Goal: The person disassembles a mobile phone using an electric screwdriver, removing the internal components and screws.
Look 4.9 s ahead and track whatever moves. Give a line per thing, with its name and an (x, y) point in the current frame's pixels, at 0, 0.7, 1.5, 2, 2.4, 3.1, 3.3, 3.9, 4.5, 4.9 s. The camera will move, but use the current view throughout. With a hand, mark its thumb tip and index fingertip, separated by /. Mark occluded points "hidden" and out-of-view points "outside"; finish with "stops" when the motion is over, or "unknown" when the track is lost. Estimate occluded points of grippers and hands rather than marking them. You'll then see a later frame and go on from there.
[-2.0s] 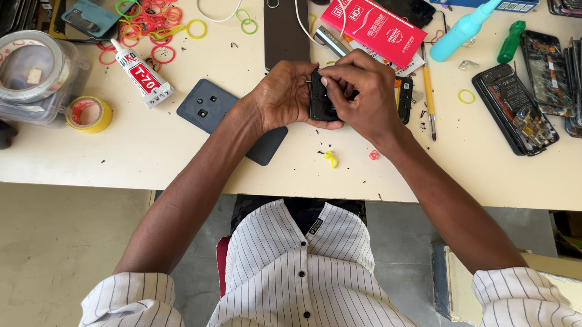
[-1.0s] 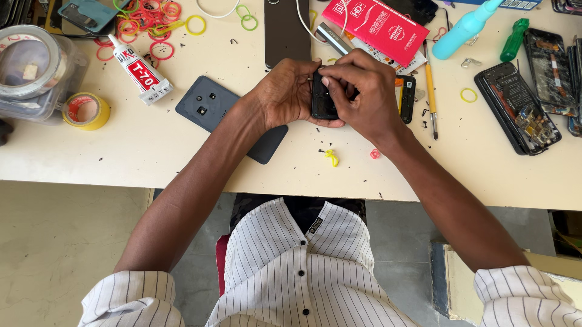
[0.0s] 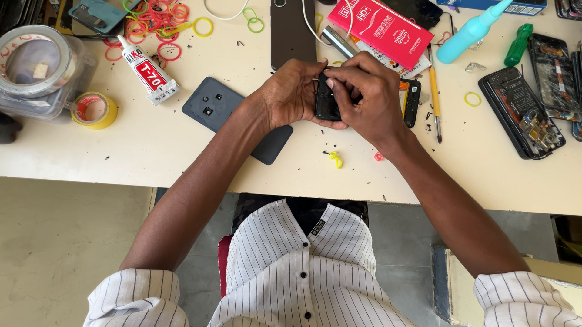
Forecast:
right hand: (330, 80)/(328, 72) (328, 116)/(323, 108) (335, 79)/(333, 71) (326, 115)/(319, 110) (336, 78)/(334, 70) (336, 75)/(333, 67) (336, 77)/(333, 67) (332, 80)/(331, 72) (330, 86)/(326, 79) (328, 90)/(325, 83)

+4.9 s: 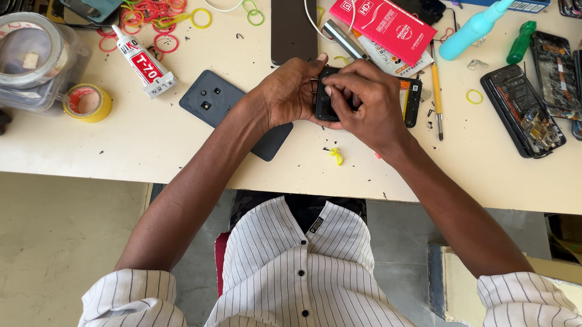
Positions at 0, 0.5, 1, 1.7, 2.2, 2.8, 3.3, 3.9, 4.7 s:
opened black smartphone with exposed battery: (367, 97) (369, 95) (364, 100) (354, 112) (354, 115) (353, 117) (352, 118) (350, 119) (339, 116)
left hand: (322, 54)/(343, 79) (322, 52)/(337, 81) (347, 81)/(344, 73) (322, 52)/(361, 56) (319, 57)/(357, 66) (321, 58)/(356, 68) (321, 58)/(355, 68) (325, 57)/(359, 69) (321, 66)/(349, 77)
right hand: (331, 89)/(327, 82) (348, 108)/(328, 109) (375, 57)/(376, 51) (346, 70)/(346, 57) (342, 66)/(342, 55) (341, 70)/(338, 61) (337, 70)/(335, 61) (343, 70)/(342, 60) (341, 76)/(336, 67)

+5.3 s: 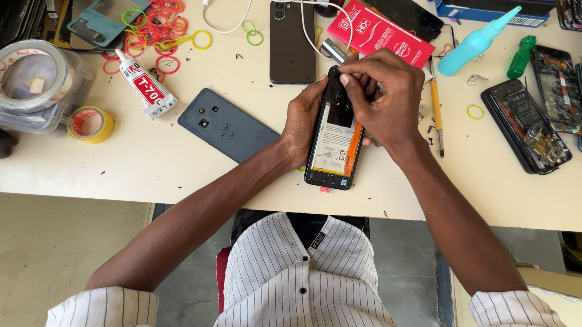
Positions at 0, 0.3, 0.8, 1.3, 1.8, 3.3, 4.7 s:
opened black smartphone with exposed battery: (337, 129) (337, 123) (336, 125) (335, 125) (333, 122) (332, 117) (336, 103)
left hand: (321, 77)/(359, 87) (313, 77)/(346, 81) (317, 73)/(350, 84) (314, 80)/(343, 91) (308, 75)/(339, 83) (309, 71)/(338, 87) (310, 66)/(343, 82)
right hand: (346, 76)/(343, 68) (329, 113)/(326, 105) (339, 84)/(339, 74) (332, 93)/(330, 85) (324, 115)/(319, 108) (324, 119)/(319, 110) (327, 115)/(324, 108)

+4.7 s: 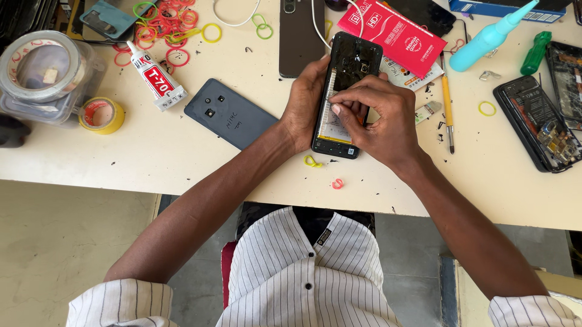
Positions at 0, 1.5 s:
left hand: (321, 57)/(355, 74) (320, 54)/(366, 60)
right hand: (338, 107)/(335, 100) (321, 140)/(316, 132)

